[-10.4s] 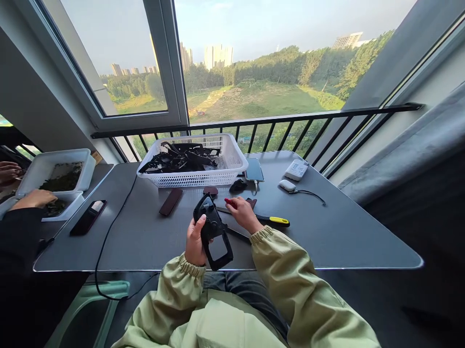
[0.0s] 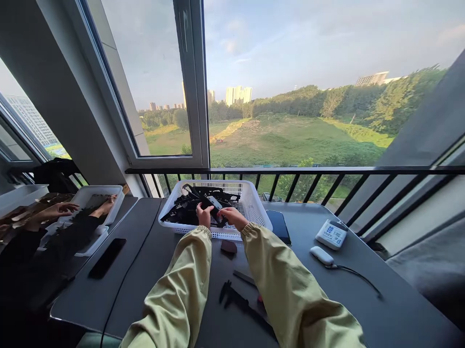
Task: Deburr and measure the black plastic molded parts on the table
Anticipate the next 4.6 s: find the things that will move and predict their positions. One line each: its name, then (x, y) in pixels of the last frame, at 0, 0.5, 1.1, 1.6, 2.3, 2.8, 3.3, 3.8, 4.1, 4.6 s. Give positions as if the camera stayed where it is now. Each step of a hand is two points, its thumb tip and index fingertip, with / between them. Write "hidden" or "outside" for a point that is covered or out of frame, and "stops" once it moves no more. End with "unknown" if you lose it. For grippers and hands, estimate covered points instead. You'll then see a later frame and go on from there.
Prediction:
black plastic molded frame part: (211, 206) (217, 251) (217, 259) (222, 241) (222, 230) stops
black caliper: (245, 306) (245, 306) (246, 305) (256, 249) (231, 216) (234, 216) (237, 213) stops
left hand: (213, 203)/(208, 199) (200, 231)/(222, 238) (202, 238)/(223, 248) (210, 223)/(229, 231) (212, 212)/(229, 221) (215, 218)/(227, 219) (213, 219)/(224, 217) (210, 222)/(223, 215) stops
right hand: (214, 208)/(213, 209) (234, 260)/(231, 270) (250, 308)/(243, 298) (258, 253)/(250, 245) (238, 238)/(232, 228) (244, 240)/(237, 231) (247, 238)/(239, 231) (249, 241)/(241, 230) stops

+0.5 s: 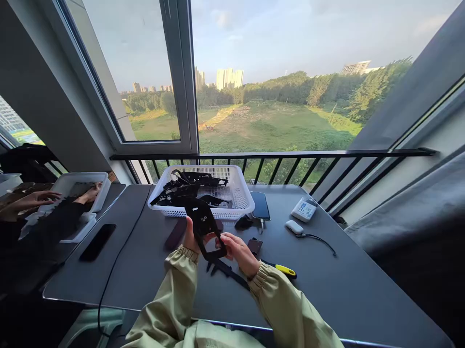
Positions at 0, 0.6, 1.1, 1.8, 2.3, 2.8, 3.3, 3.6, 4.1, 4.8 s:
black plastic molded frame part: (205, 228) (205, 235) (210, 220) (210, 210) stops
black caliper: (229, 272) (230, 269) (238, 220) (217, 194) (220, 195) stops
left hand: (189, 212)/(209, 217) (192, 218)/(210, 225) (198, 204)/(216, 210) (201, 195)/(216, 202) (204, 200)/(215, 200) (201, 201)/(212, 198) (199, 203)/(211, 197) (200, 203)/(211, 197) (199, 205)/(211, 196) (198, 198)/(209, 195)
right hand: (220, 234)/(218, 243) (234, 274)/(228, 266) (241, 227)/(235, 221) (224, 216)/(219, 207) (229, 217)/(224, 210) (232, 215)/(225, 210) (234, 217)/(227, 209) (234, 218)/(227, 208) (235, 218)/(226, 210) (235, 218)/(225, 206)

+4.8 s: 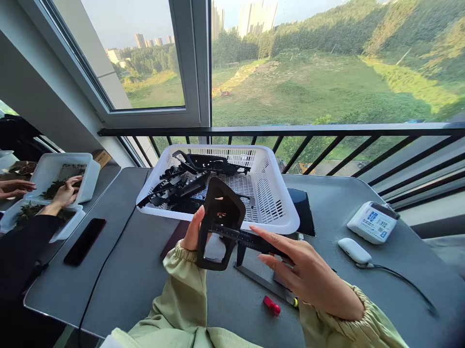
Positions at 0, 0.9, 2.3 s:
black plastic molded frame part: (220, 223) (209, 211) (211, 224)
black caliper: (254, 242) (245, 260) (256, 223)
left hand: (202, 203)/(219, 202) (189, 198)/(210, 194) (196, 196)/(217, 194)
right hand: (263, 251)/(246, 225) (246, 267)/(239, 250) (256, 231)/(251, 213)

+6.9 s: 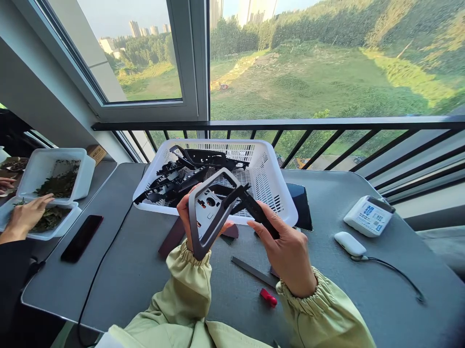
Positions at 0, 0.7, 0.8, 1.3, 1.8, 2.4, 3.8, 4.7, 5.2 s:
black plastic molded frame part: (213, 210) (226, 219) (229, 223) (244, 243) (213, 202) (186, 203) (246, 234) (193, 296) (201, 269)
black caliper: (256, 211) (256, 211) (260, 210) (258, 207) (267, 208) (255, 213) (373, 301) (233, 270) (241, 290)
left hand: (236, 223)/(197, 192) (249, 240)/(212, 197) unknown
right hand: (253, 219)/(254, 200) (252, 220)/(250, 203) (255, 219)/(252, 205) (250, 221)/(251, 204) (260, 219)/(260, 201) (252, 222)/(251, 200) (304, 255)/(294, 253) (230, 277)/(231, 267) (253, 262)/(254, 253)

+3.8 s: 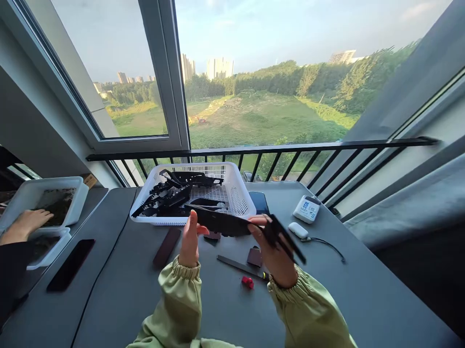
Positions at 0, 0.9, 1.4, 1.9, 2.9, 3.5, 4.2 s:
black plastic molded frame part: (220, 221) (187, 277) (192, 260) (206, 246) (216, 224) stops
black caliper: (281, 239) (219, 267) (228, 284) stops
flat file with yellow and black handle: (254, 273) (254, 273) (246, 267) (260, 256) (267, 223) (271, 222) (261, 218)
left hand: (193, 211)/(202, 221) (170, 245)/(176, 251) (177, 230)/(177, 229) (200, 211)/(199, 209) (222, 219)/(221, 200) (221, 217)/(222, 201) (221, 206)/(220, 211)
right hand: (250, 224)/(247, 226) (218, 274)/(218, 266) (236, 260)/(237, 253) (247, 252)/(240, 242) (238, 216)/(230, 211) (240, 215)/(232, 209) (240, 208)/(234, 202)

